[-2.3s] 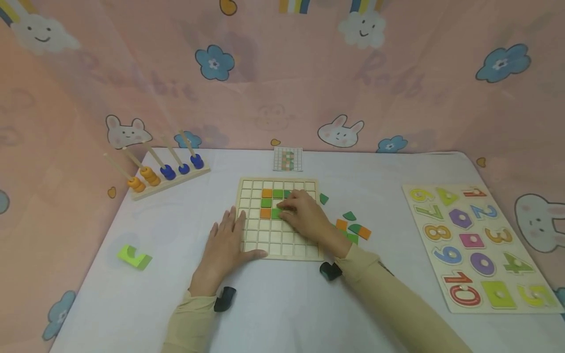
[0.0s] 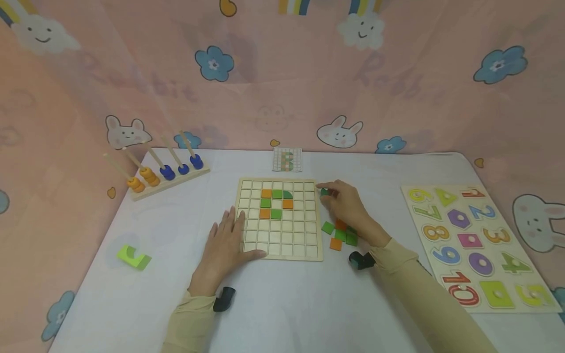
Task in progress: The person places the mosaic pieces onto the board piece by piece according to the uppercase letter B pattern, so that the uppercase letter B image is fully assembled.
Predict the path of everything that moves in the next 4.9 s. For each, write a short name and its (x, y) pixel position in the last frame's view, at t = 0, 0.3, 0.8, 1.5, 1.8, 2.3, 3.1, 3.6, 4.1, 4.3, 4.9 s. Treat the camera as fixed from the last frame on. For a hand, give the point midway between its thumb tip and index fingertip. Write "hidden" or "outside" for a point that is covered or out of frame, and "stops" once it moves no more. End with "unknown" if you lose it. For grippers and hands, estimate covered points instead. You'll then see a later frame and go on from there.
dark green quarter-circle tile: (325, 192) (318, 196) (303, 203) (286, 213) stops
right hand: (328, 192) (322, 195) (308, 202) (294, 212) (294, 211) (314, 210) (346, 230) (347, 230) (344, 233) stops

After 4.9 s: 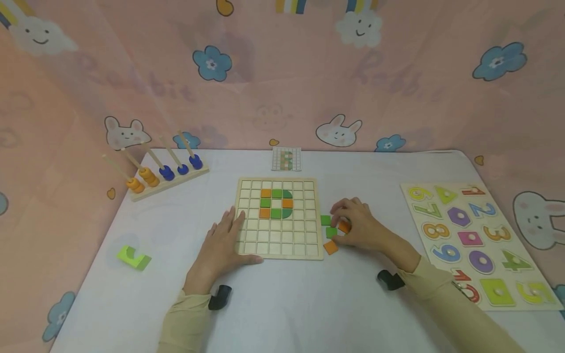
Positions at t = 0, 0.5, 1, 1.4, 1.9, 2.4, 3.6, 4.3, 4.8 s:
green square tile: (332, 232) (326, 222) (289, 221) (267, 220) (263, 224) stops
orange square tile: (343, 227) (343, 227) (343, 227) (343, 227) (343, 227) (343, 227) (345, 222) (319, 216) (291, 223)
right hand: (340, 234) (331, 222) (297, 219) (276, 218) (273, 223) (283, 221) (347, 222) (324, 217) (296, 224)

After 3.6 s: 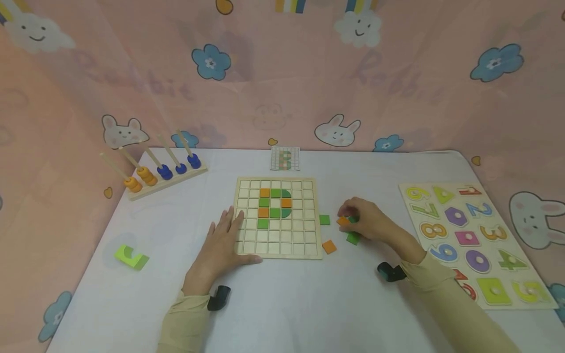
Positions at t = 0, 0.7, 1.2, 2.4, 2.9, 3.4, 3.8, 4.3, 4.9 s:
orange square tile: (343, 222) (318, 215) (290, 223) (274, 223) stops
right hand: (345, 221) (322, 217) (295, 224) (281, 225) (291, 221) (322, 215) (344, 214) (352, 217) (343, 216)

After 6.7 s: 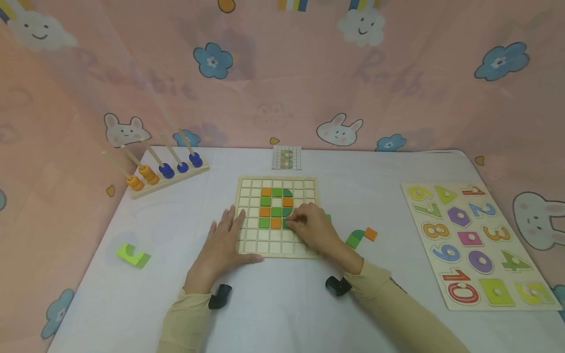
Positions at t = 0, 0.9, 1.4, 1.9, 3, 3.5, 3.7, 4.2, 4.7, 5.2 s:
green square tile: (328, 218) (328, 218) (328, 218) (327, 220) (329, 217) (300, 229) (293, 233) (288, 235) stops
right hand: (295, 223) (312, 220) (327, 218) (333, 219) (335, 219) (308, 229) (300, 234) (297, 238) (329, 246) (340, 244)

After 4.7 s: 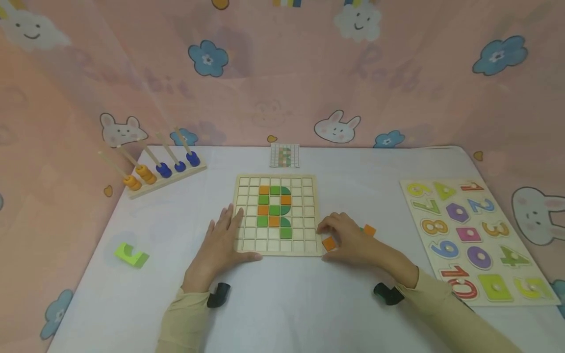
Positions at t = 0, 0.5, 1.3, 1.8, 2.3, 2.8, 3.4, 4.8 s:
orange square tile: (329, 243) (330, 243) (290, 240) (268, 234) (262, 233) stops
green square tile: (351, 238) (351, 238) (351, 238) (351, 238) (351, 238) (351, 238) (351, 238) (333, 236)
right hand: (328, 244) (338, 242) (300, 241) (278, 236) (271, 235) (278, 235) (337, 224) (338, 236)

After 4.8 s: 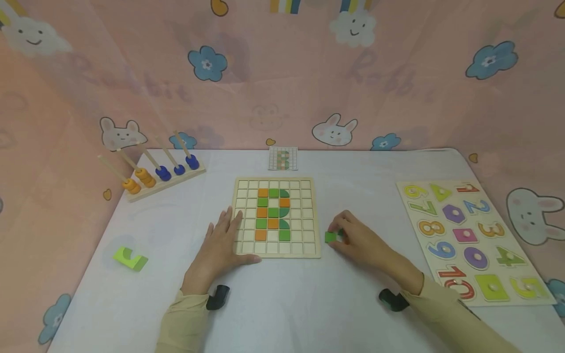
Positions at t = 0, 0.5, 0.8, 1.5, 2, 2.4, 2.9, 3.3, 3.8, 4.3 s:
green square tile: (331, 237) (294, 239) (272, 247) (260, 247) stops
orange square tile: (364, 233) (364, 233) (364, 233) (364, 233) (364, 233) (364, 233) (364, 233) (350, 246) (343, 239) (313, 228)
right hand: (337, 238) (301, 241) (280, 249) (268, 249) (272, 250) (306, 238) (344, 239) (355, 241) (350, 238) (320, 228)

